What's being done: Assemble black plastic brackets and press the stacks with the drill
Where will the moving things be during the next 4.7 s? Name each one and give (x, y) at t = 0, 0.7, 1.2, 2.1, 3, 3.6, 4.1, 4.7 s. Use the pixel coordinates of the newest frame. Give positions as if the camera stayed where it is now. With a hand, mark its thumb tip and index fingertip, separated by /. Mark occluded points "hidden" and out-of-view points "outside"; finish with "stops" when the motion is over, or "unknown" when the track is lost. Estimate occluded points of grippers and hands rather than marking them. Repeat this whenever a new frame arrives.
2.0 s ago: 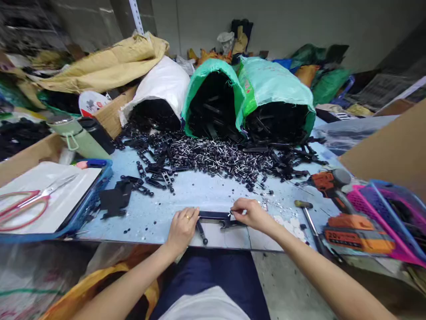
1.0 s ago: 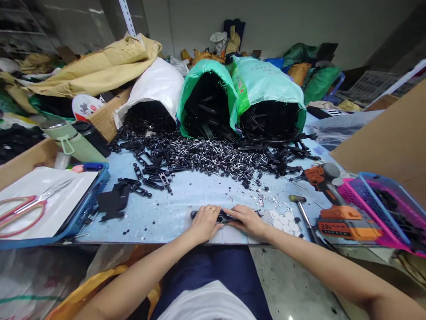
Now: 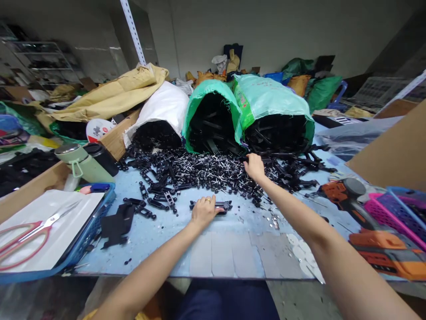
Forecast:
black plastic bracket: hidden (253, 171) (240, 236) (229, 237) (219, 238) (211, 239) (208, 243) (218, 235)
short black plastic link: hidden hidden (207, 229) (215, 238) (217, 258) stops
long black forked arm: hidden hidden hidden hidden (238, 215) (248, 252) (244, 249) (250, 246)
left hand: (224, 210)/(216, 198) (184, 189)/(183, 186) (213, 224)/(206, 229) (213, 235)/(207, 215) (211, 212)/(211, 204) (225, 241)/(231, 232) (234, 257)/(228, 239) (198, 185)/(201, 184)
right hand: (245, 162)/(246, 158) (251, 171)/(251, 166) (235, 217)/(225, 215) (230, 203)/(224, 194) (262, 216)/(261, 213) (246, 262)/(249, 255) (240, 253)/(242, 248) (248, 249)/(248, 239)

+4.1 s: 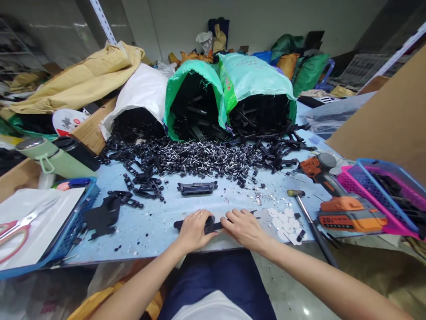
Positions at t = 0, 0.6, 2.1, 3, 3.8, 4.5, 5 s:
black plastic bracket: (194, 224) (204, 216) (205, 214) (205, 214) (201, 220) (218, 277) (203, 221)
long black forked arm: (226, 225) (233, 222) (227, 220) (232, 220) (239, 221) hidden hidden
left hand: (218, 233)/(212, 219) (184, 172)/(187, 171) (186, 217)/(191, 209) (188, 218)/(192, 210) (202, 226)/(201, 224) (197, 288)/(206, 284) (212, 231)/(211, 211)
right hand: (222, 229)/(225, 224) (231, 225)/(232, 217) (222, 211)/(222, 215) (230, 228)/(223, 213) (207, 228)/(202, 209) (252, 293)/(245, 281) (220, 163)/(219, 162)

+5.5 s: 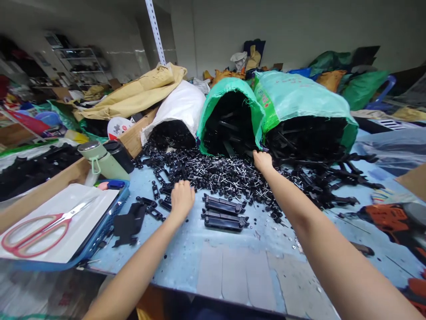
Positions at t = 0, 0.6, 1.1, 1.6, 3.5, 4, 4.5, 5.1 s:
black plastic bracket: hidden (258, 219) (249, 259) (247, 259) (236, 268) (232, 259) (229, 257) (226, 264)
short black plastic link: hidden hidden (228, 246) hidden (219, 252) hidden hidden hidden
long black forked arm: hidden hidden hidden hidden hidden hidden (275, 276) (266, 275)
left hand: (194, 189)/(190, 186) (188, 211)/(189, 210) (230, 252)/(233, 237) (235, 258)/(234, 237) (221, 299)/(237, 291) (234, 260)/(245, 251) (243, 263)/(248, 251) (254, 284)/(247, 259)
right hand: (257, 158)/(255, 154) (277, 233)/(274, 222) (249, 246)/(241, 229) (247, 261)/(241, 236) (255, 230)/(251, 223) (324, 185)/(336, 189) (284, 284)/(282, 274) (271, 284)/(274, 277)

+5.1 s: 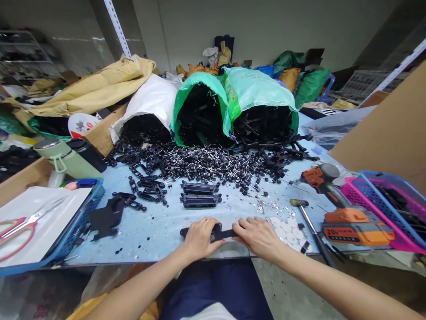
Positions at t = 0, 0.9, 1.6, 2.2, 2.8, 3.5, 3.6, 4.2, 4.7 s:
black plastic bracket: (201, 231) (206, 225) (206, 225) (205, 225) (207, 225) (228, 272) (222, 260) (201, 204) (196, 203)
left hand: (224, 241)/(218, 225) (203, 166)/(207, 165) (186, 221)/(184, 218) (188, 231)/(195, 224) (197, 232)/(199, 221) (202, 279)/(224, 254) (207, 273)/(219, 232) (201, 195)/(194, 186) (166, 176)/(162, 176)
right hand: (235, 237)/(238, 232) (234, 179)/(233, 177) (231, 204)/(230, 202) (223, 221)/(224, 226) (229, 235)/(222, 221) (232, 238)/(213, 229) (220, 224)/(209, 215) (236, 152)/(235, 151) (212, 216)/(215, 203)

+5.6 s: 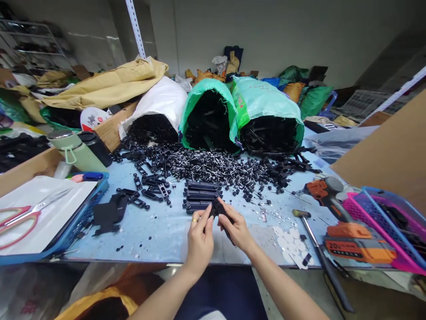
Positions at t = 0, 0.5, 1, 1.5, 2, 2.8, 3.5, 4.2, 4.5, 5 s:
black plastic bracket: (223, 218) (219, 211) (216, 212) (216, 233) (207, 231) (202, 236) (210, 228) stops
long black forked arm: hidden hidden hidden hidden (257, 200) (234, 241) (243, 239) (243, 239) (235, 238) (239, 238)
left hand: (210, 220)/(211, 205) (208, 218)/(212, 202) (205, 215)/(211, 203) (207, 232)/(223, 227) (216, 236)/(222, 224) (225, 248)/(223, 232) (178, 185)/(177, 189) (194, 221)/(196, 219) (197, 227)/(200, 223) (199, 235)/(203, 223)
right hand: (222, 217)/(218, 199) (218, 220)/(216, 199) (213, 221)/(213, 200) (278, 166)/(272, 167) (261, 200)/(263, 200) (232, 245)/(236, 240) (236, 210)/(235, 208) (235, 222)/(232, 220) (231, 229)/(229, 231) (234, 244)/(228, 228)

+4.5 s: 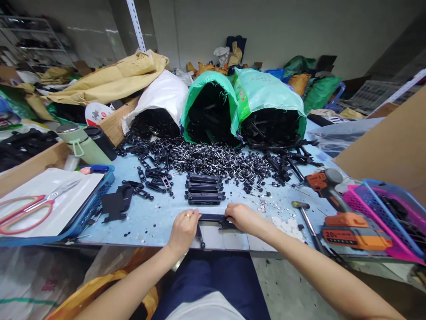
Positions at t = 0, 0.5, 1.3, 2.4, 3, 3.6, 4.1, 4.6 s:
black plastic bracket: (212, 217) (211, 217) (229, 267) (204, 212) (201, 209) stops
black plastic bracket: hidden hidden hidden (212, 144) (247, 223) (228, 223) (226, 230) (218, 226)
left hand: (198, 216)/(201, 212) (200, 224)/(203, 212) (208, 256)/(225, 237) (167, 181)/(165, 179) (214, 223)/(217, 217) (217, 220)/(217, 206) (212, 232)/(215, 214) (210, 226)/(223, 219)
right hand: (231, 218)/(229, 220) (233, 231)/(228, 217) (232, 231)/(221, 218) (216, 153)/(216, 145) (239, 212)/(242, 200) (228, 220)/(223, 204) (244, 184)/(241, 177) unknown

